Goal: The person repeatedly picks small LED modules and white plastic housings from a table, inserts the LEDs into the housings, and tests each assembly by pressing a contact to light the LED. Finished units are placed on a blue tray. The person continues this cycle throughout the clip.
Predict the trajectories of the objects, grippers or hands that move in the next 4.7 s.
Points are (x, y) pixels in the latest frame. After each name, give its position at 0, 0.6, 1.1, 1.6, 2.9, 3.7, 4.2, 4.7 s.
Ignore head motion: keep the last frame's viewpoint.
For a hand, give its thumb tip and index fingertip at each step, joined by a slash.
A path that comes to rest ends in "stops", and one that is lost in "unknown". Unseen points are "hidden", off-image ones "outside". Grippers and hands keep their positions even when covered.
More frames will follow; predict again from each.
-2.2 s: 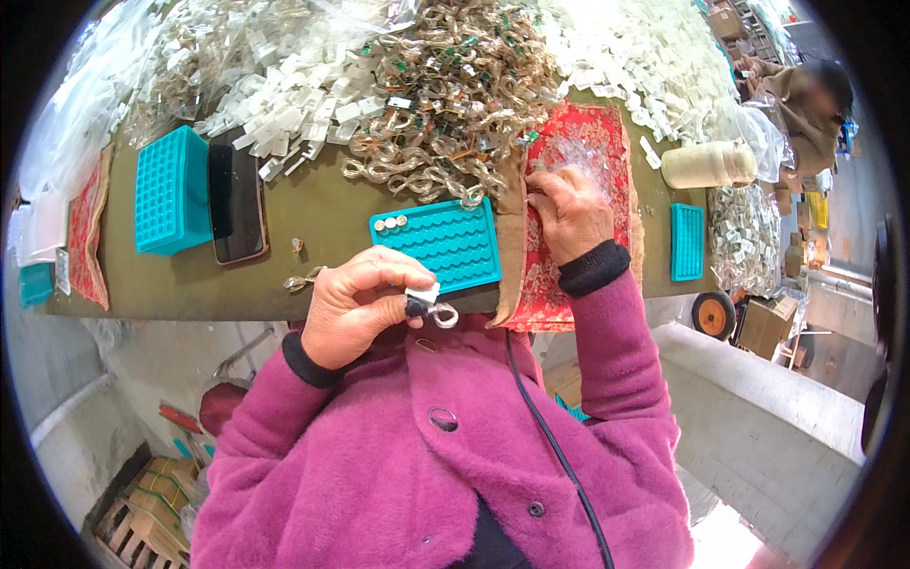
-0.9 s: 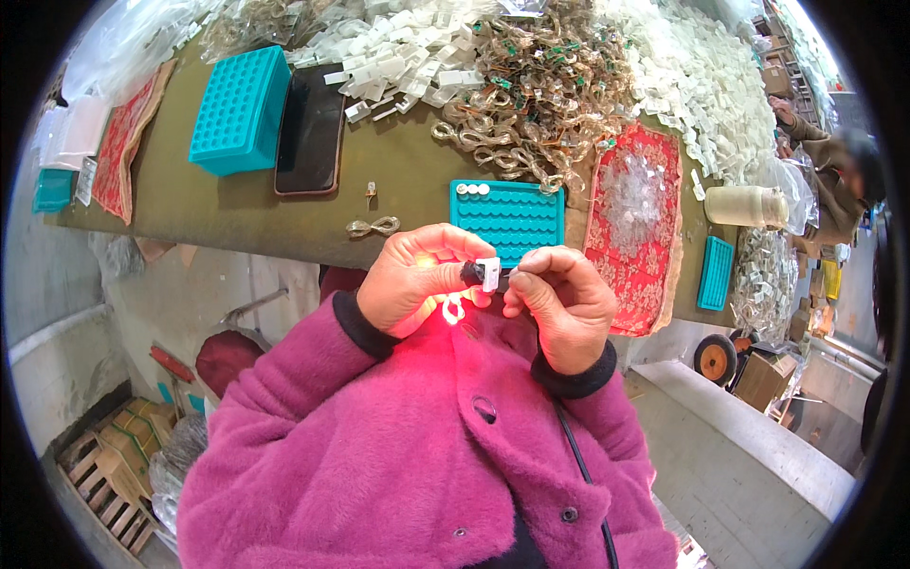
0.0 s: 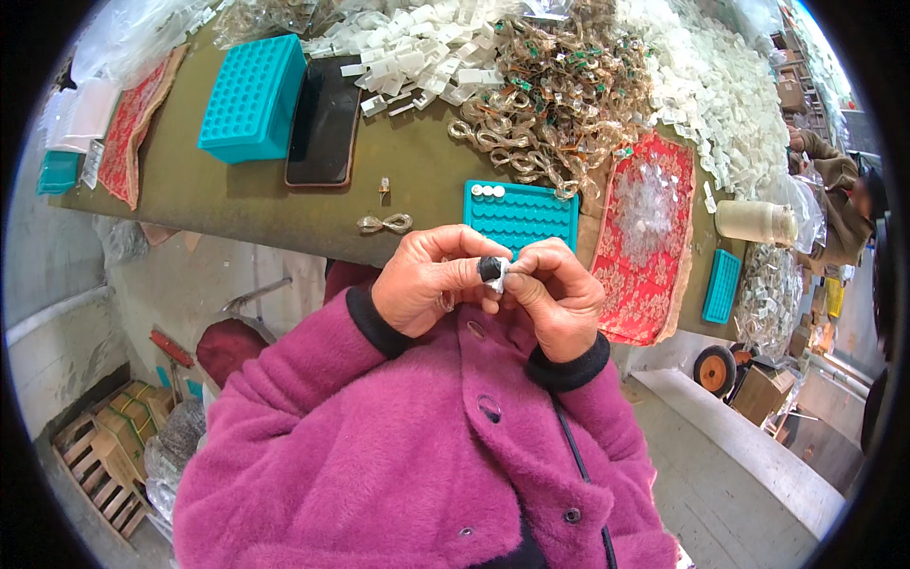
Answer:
white housing with coiled LED wire: (498, 276) (510, 258) hidden hidden hidden hidden hidden hidden
LED module with coiled wire: (384, 223) (384, 223) (384, 223) (384, 223) (512, 294) (528, 288) (532, 285) (490, 259)
left hand: (484, 265)/(502, 254) (504, 258)/(529, 233) outside (392, 202)/(415, 182) (462, 285)/(477, 276) (413, 113)/(423, 90) (424, 183)/(435, 165) (481, 265)/(487, 235)
right hand: (507, 279)/(520, 268) (529, 267)/(524, 249) (543, 262)/(538, 251) (501, 274)/(498, 257) (513, 288)/(512, 281) (524, 273)/(526, 263) (527, 276)/(532, 266) (498, 269)/(506, 253)

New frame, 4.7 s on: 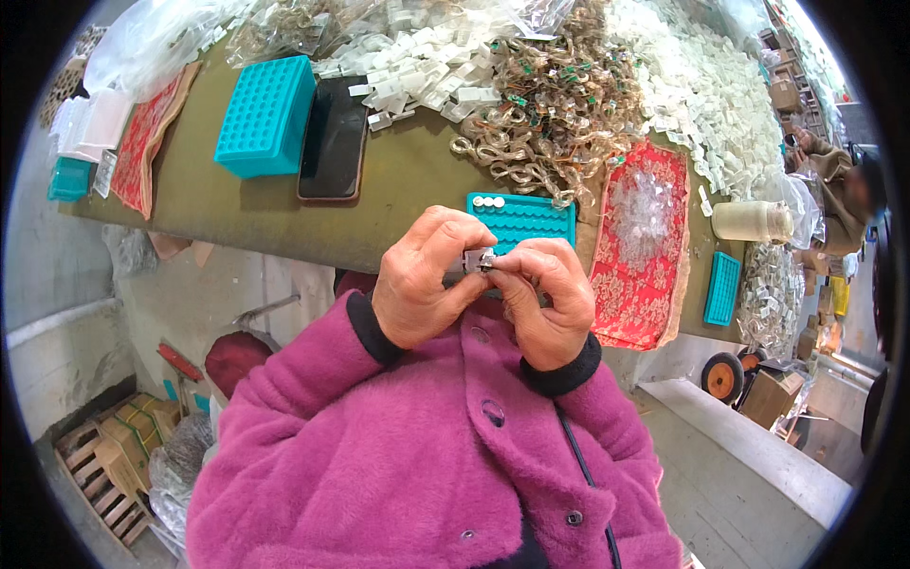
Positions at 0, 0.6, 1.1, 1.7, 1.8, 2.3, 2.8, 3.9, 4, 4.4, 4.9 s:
LED module with coiled wire: (491, 263) (486, 266) (485, 255) (483, 269) (483, 281) (480, 336) (471, 307) hidden hidden (441, 277) (417, 289)
white plastic housing: (475, 259) (463, 262) (461, 247) (463, 262) (463, 271) (449, 284) (437, 264) (466, 258) (465, 258) (455, 264) (434, 256)
left hand: (483, 272)/(487, 242) (470, 268)/(483, 247) (470, 254)/(485, 230) (466, 278)/(479, 243) (466, 283)/(479, 250) (455, 296)/(468, 266) (439, 277)/(459, 261) (454, 274)/(464, 247) (453, 275)/(464, 248) (451, 290)/(464, 261) (433, 276)/(450, 259)
right hand: (499, 275)/(506, 259) (494, 269)/(499, 260) (502, 264)/(492, 251) (507, 278)/(510, 273) (504, 283)/(508, 277) (487, 294)/(486, 294) (492, 276)/(498, 258) (471, 269)/(471, 276) (470, 270)/(471, 279) (476, 284)/(478, 267) (482, 256)/(490, 248)

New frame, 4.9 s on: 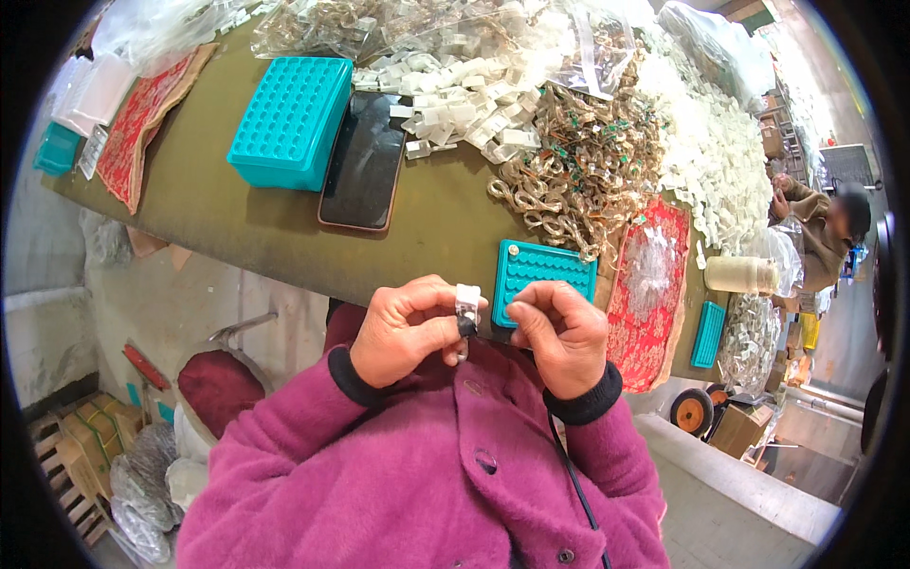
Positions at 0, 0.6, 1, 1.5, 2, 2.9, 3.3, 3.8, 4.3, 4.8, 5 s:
LED module with coiled wire: (464, 341) (468, 323) (482, 309) (507, 347) (505, 367) (491, 414) (502, 424) (525, 384) (536, 407) (545, 429) (549, 437)
white plastic housing: (466, 302) (473, 273) (492, 296) (494, 326) (512, 357) (500, 361) (510, 378) (521, 377) (523, 383) (529, 395) (532, 397)
left hand: (463, 323)/(482, 307) (472, 295)/(488, 280) (472, 322)/(490, 296) (480, 346)/(498, 332) (495, 376)/(512, 353) (499, 380)/(507, 374) (511, 404)/(524, 369) (500, 374)/(529, 363) (512, 387)/(531, 372) (515, 400)/(534, 385) (514, 401)/(535, 389)
right hand: (511, 305)/(519, 296) (522, 289)/(522, 271) (506, 324)/(496, 309) (515, 351)/(520, 330) (517, 372)/(527, 356) (514, 380)/(518, 365) (523, 387)/(500, 391) (537, 372)/(516, 390) (528, 387)/(525, 392) (534, 399)/(532, 407) (535, 400)/(531, 405)

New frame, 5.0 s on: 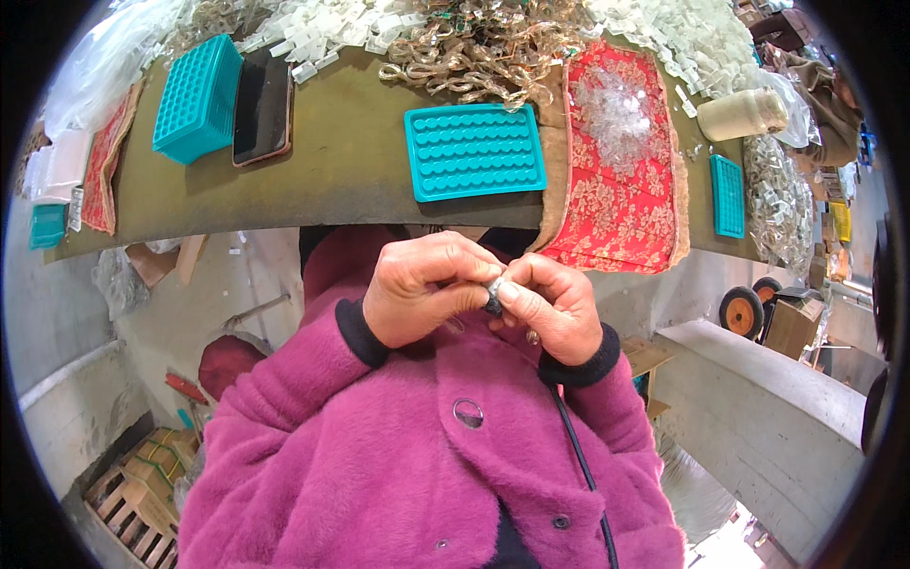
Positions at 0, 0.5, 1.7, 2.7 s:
LED module with coiled wire: (532, 336) (472, 290) (406, 295) hidden
white plastic housing: (496, 286) (454, 258) (439, 251) hidden
left hand: (478, 297)/(494, 274) (451, 275)/(445, 253) (427, 253)/(431, 239) outside
right hand: (501, 289)/(500, 298) (613, 229)/(622, 214) (464, 255)/(458, 240) (559, 162)/(567, 152)

